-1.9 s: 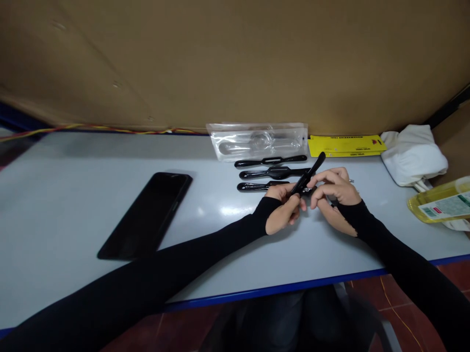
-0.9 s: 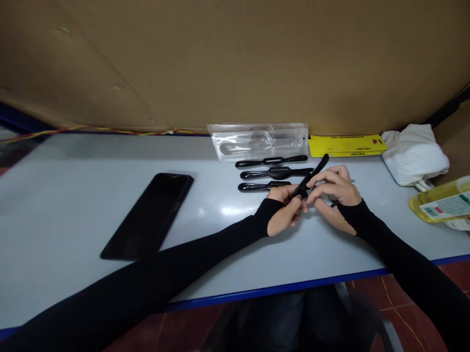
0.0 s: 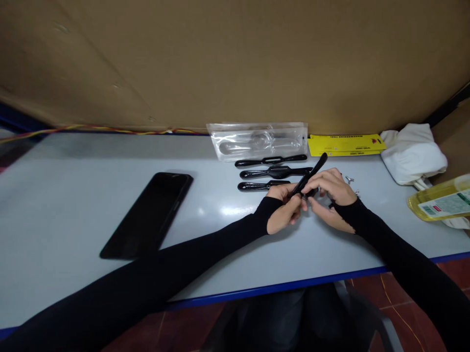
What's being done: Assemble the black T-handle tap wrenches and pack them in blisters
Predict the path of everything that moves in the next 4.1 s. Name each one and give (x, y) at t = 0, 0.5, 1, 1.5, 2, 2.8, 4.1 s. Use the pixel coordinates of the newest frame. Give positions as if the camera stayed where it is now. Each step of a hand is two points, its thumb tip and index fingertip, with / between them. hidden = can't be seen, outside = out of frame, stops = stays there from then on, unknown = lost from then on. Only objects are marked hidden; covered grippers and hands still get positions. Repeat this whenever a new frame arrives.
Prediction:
black two-handled tool body: (303, 184) (304, 182) (304, 181) (285, 203) (282, 194) (284, 198) (290, 195)
small silver blade: hidden (314, 191) (324, 184) (335, 189) (337, 191) (340, 189) (342, 174)
small black clamp plate: (307, 189) (306, 187) (333, 177) (335, 179) (334, 179) hidden hidden
small silver thumb screw: (309, 194) (328, 180) hidden hidden hidden hidden hidden
left hand: (308, 197)/(305, 202) (308, 192)/(305, 201) (307, 186)/(307, 187) (282, 199)/(286, 196) (279, 192)/(280, 187) (281, 199)/(279, 197) (298, 190)/(283, 190)
right hand: (311, 195)/(304, 195) (321, 170)/(321, 174) (327, 175)/(333, 183) (330, 187)/(347, 190) (335, 188)/(338, 184) (345, 186)/(333, 186) (340, 171)/(343, 175)

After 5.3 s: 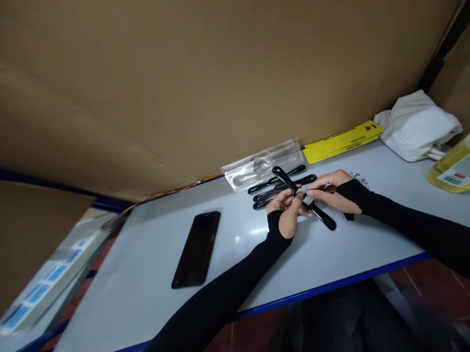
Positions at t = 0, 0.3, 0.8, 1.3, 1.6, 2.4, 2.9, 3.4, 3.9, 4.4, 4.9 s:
small black clamp plate: hidden hidden (332, 177) (327, 185) (313, 186) (308, 200) (307, 203) stops
small silver thumb screw: hidden hidden hidden hidden hidden hidden hidden (353, 173) (334, 175) (308, 196) (306, 197)
right hand: (306, 193)/(305, 195) (307, 198)/(306, 198) (328, 187)/(325, 176) (324, 185)/(323, 182) (311, 187)/(312, 184) (310, 193)/(307, 193) (305, 197)/(303, 198) (358, 175)/(349, 174) (330, 176)/(330, 175) (309, 200)/(310, 198) (303, 198)/(316, 201)

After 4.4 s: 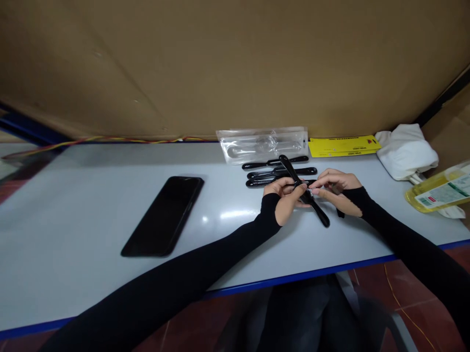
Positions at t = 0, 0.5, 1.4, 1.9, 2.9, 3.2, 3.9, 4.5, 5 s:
black two-handled tool body: (303, 191) (305, 191) (306, 195) (305, 195) (308, 200) (308, 199) (309, 200) stops
small black clamp plate: (306, 196) (307, 195) (309, 199) (308, 199) (310, 203) stops
small silver thumb screw: (309, 188) (308, 188) (310, 192) (309, 192) (313, 196) (310, 193) (311, 193) (312, 195) (314, 197)
left hand: (314, 184)/(301, 185) (314, 183)/(303, 183) (315, 187)/(306, 185) (313, 186)/(304, 186) (316, 191)/(308, 191) (315, 190)/(307, 192) (313, 190)/(308, 192) (313, 191)/(310, 193) (313, 192)/(314, 195)
right hand: (311, 191)/(310, 190) (307, 188)/(316, 194) (306, 194)/(315, 193) (311, 196)/(315, 200) (312, 200)/(310, 187) (306, 199)/(308, 189) (307, 197)/(305, 186) (306, 203)/(305, 187) (313, 203)/(308, 189)

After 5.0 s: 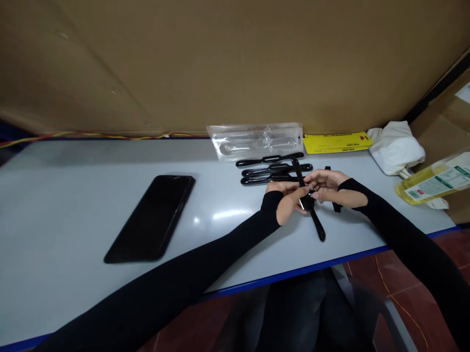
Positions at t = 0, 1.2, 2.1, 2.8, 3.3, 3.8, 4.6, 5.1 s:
black two-handled tool body: (307, 198) (306, 196) (305, 193) (303, 187) (305, 183) (317, 176) (324, 168) (312, 192)
small black clamp plate: (308, 201) (308, 200) (307, 196) (306, 190) (307, 187) (319, 175) (325, 167) hidden
small silver thumb screw: (311, 193) (309, 189) (309, 187) (311, 186) (312, 183) (322, 170) hidden hidden
clear plastic blister: (256, 141) (256, 141) (256, 141) (256, 141) (256, 141) (264, 142) (291, 174) (308, 194)
left hand: (310, 188)/(311, 191) (312, 186)/(312, 191) (311, 182)/(306, 189) (309, 177)/(298, 182) (314, 174)/(301, 179) (274, 147)/(271, 139) unknown
right hand: (311, 199)/(305, 185) (304, 194)/(303, 183) (307, 193)/(307, 178) (303, 198)/(310, 187) (305, 202)/(309, 179) (313, 176)/(315, 178) (325, 167)/(324, 165) (308, 185)/(309, 174)

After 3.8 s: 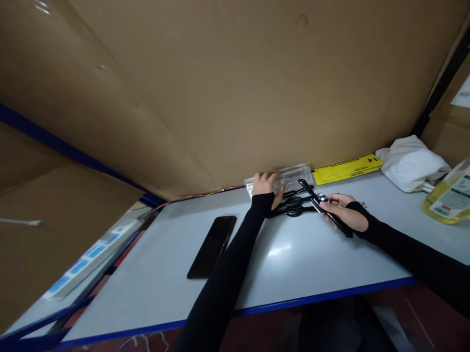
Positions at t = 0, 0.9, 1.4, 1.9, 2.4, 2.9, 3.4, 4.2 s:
black two-handled tool body: (320, 203) (321, 197) (321, 219) (317, 235) (318, 237) (319, 240) (318, 238) hidden
clear plastic blister: (281, 182) (304, 204) (321, 221) (316, 238) (312, 241) (312, 245) (313, 243) (302, 252)
yellow backing card: (347, 169) (347, 169) (347, 169) (343, 171) (364, 157) (368, 171) (345, 188) (319, 209)
right hand: (313, 205)/(321, 206) (318, 196)/(323, 194) (317, 213)/(317, 202) (353, 164)/(375, 160) (391, 130)/(394, 131) (382, 138)/(396, 137) (356, 153)/(370, 154) (327, 185)/(331, 173)

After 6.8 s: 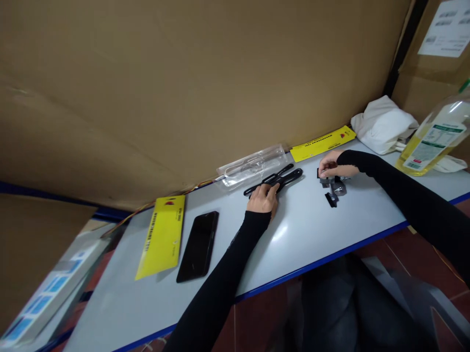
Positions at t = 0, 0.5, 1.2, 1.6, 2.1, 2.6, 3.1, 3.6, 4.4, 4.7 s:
black two-handled tool body: (276, 184) (279, 183) (297, 198) (297, 194) (290, 187) (289, 190) (290, 193) (290, 194) (288, 199) (289, 201)
small silver blade: (324, 173) (296, 178) (299, 185) (296, 183) (293, 181) (290, 184) (291, 189) (291, 193) (289, 196) (290, 197)
left hand: (273, 193)/(279, 184) (285, 185)/(276, 185) (305, 210)/(304, 199) (281, 197)/(285, 184) (289, 187)/(294, 198) (292, 187)/(292, 193) (296, 191)/(290, 192) (295, 190)/(285, 193) (291, 196)/(282, 196) (293, 197)/(283, 196)
right hand: (319, 178)/(321, 177) (289, 176)/(294, 174) (294, 188)/(297, 187) (295, 185)/(293, 184) (289, 181)/(293, 180) (291, 182)/(291, 184) (293, 187)/(296, 191) (292, 187)/(291, 192) (329, 174)/(324, 169) (334, 179)/(329, 172)

